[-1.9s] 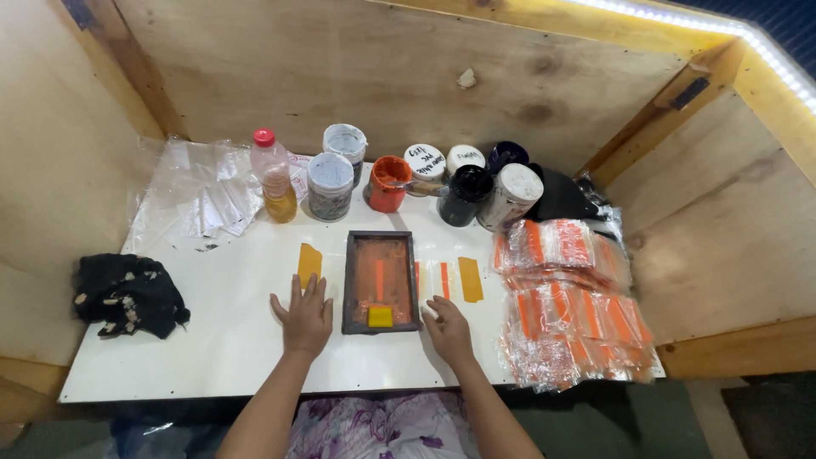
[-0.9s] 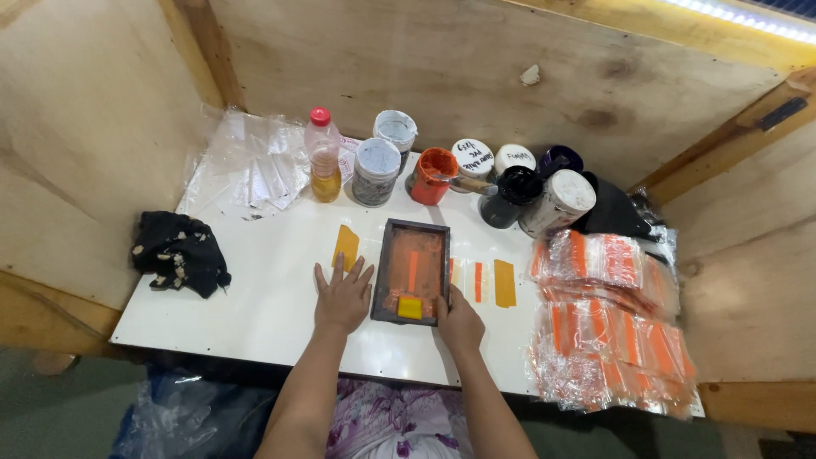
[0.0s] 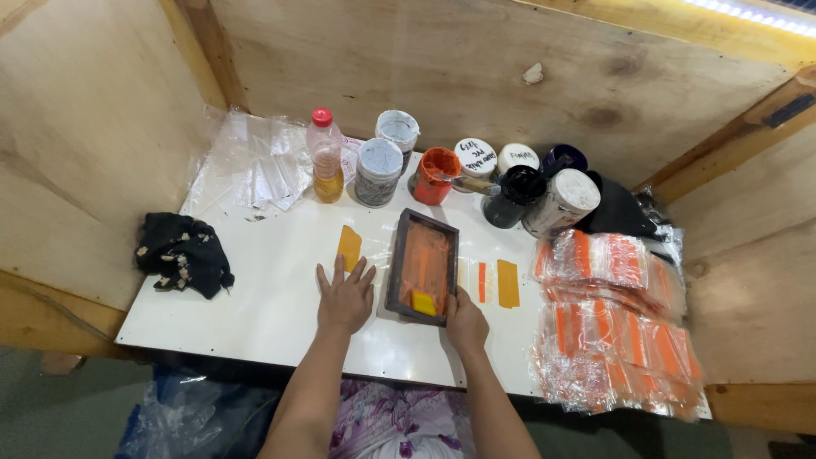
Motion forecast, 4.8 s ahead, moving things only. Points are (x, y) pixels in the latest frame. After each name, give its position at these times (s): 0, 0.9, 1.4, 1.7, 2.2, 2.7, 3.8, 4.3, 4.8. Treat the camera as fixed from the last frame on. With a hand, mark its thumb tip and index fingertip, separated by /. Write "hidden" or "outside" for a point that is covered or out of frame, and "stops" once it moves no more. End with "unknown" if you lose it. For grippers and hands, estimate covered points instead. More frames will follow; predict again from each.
dark screen printing frame with orange mesh: (423, 266) (377, 257) (373, 261) (373, 261) stops
small yellow squeegee: (423, 302) (423, 302) (423, 302) (423, 302) (423, 302) (423, 302) (343, 290) (339, 269) (330, 271)
left hand: (370, 284)/(375, 270) (343, 278)/(341, 264) (340, 284)/(339, 268) (337, 284)/(337, 268) (337, 283)/(335, 270) (337, 284)/(335, 272) (342, 250)/(339, 239) (335, 250)/(338, 238) (335, 248)/(339, 239)
right hand: (451, 296)/(455, 290) (405, 284)/(412, 272) (397, 286)/(404, 271) (397, 288)/(404, 271) (397, 291)/(408, 269) (396, 293)/(405, 271) (363, 310)/(362, 300) (366, 295)/(363, 274) (359, 293)/(352, 279)

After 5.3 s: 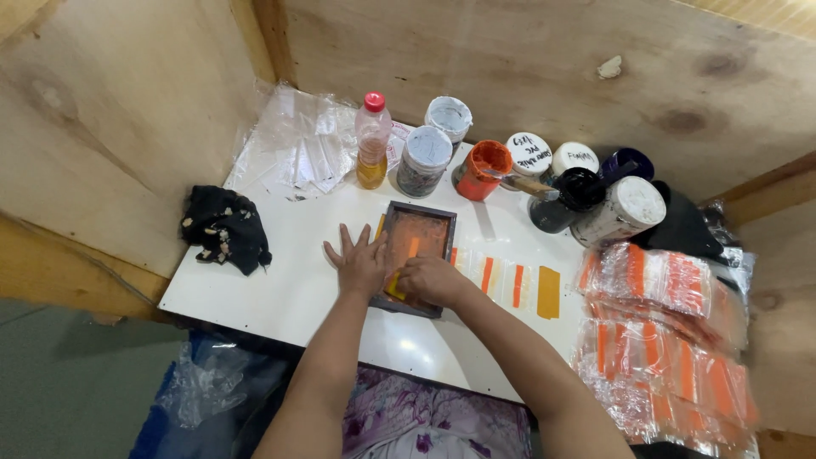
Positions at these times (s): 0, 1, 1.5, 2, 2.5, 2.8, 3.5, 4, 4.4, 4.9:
small yellow squeegee: (396, 286) (434, 260) (412, 239) (405, 263) (415, 236) (405, 262) (422, 220) (406, 251) (404, 270) (421, 226)
right hand: (399, 295)/(403, 289) (439, 261)/(435, 254) (418, 247)/(416, 242) (411, 271)/(410, 264) (418, 241)/(417, 238) (405, 279)/(408, 274) (427, 226)/(424, 224) (406, 269)/(408, 259) (407, 276)/(409, 267) (422, 228)/(422, 228)

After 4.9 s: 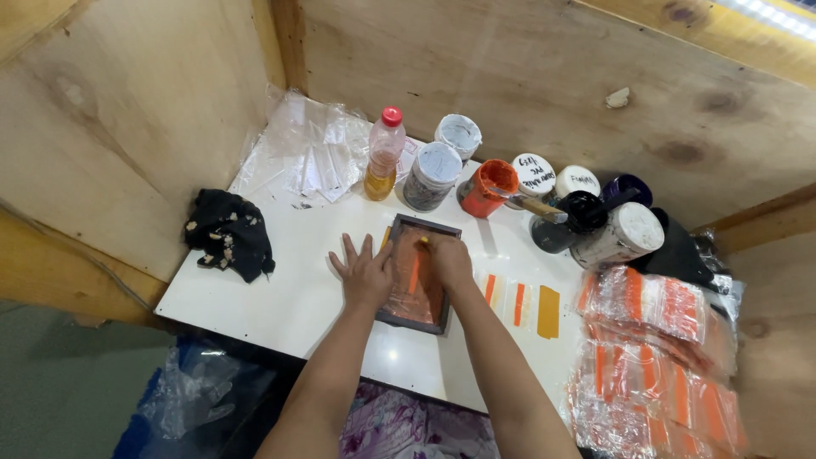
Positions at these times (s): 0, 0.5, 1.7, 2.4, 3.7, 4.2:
dark screen printing frame with orange mesh: (417, 273) (417, 273) (417, 273) (417, 273) (421, 276) (352, 268)
small yellow squeegee: (425, 241) (411, 295) (400, 289) (401, 310) hidden hidden
left hand: (387, 259)/(392, 243) (388, 260)/(392, 244) (387, 258)/(391, 242) (401, 263)/(368, 238) (464, 303)/(411, 242) (398, 298)/(353, 238)
right hand: (426, 244)/(426, 243) (420, 302)/(413, 296) (405, 300)/(403, 295) (469, 315)/(479, 301) stops

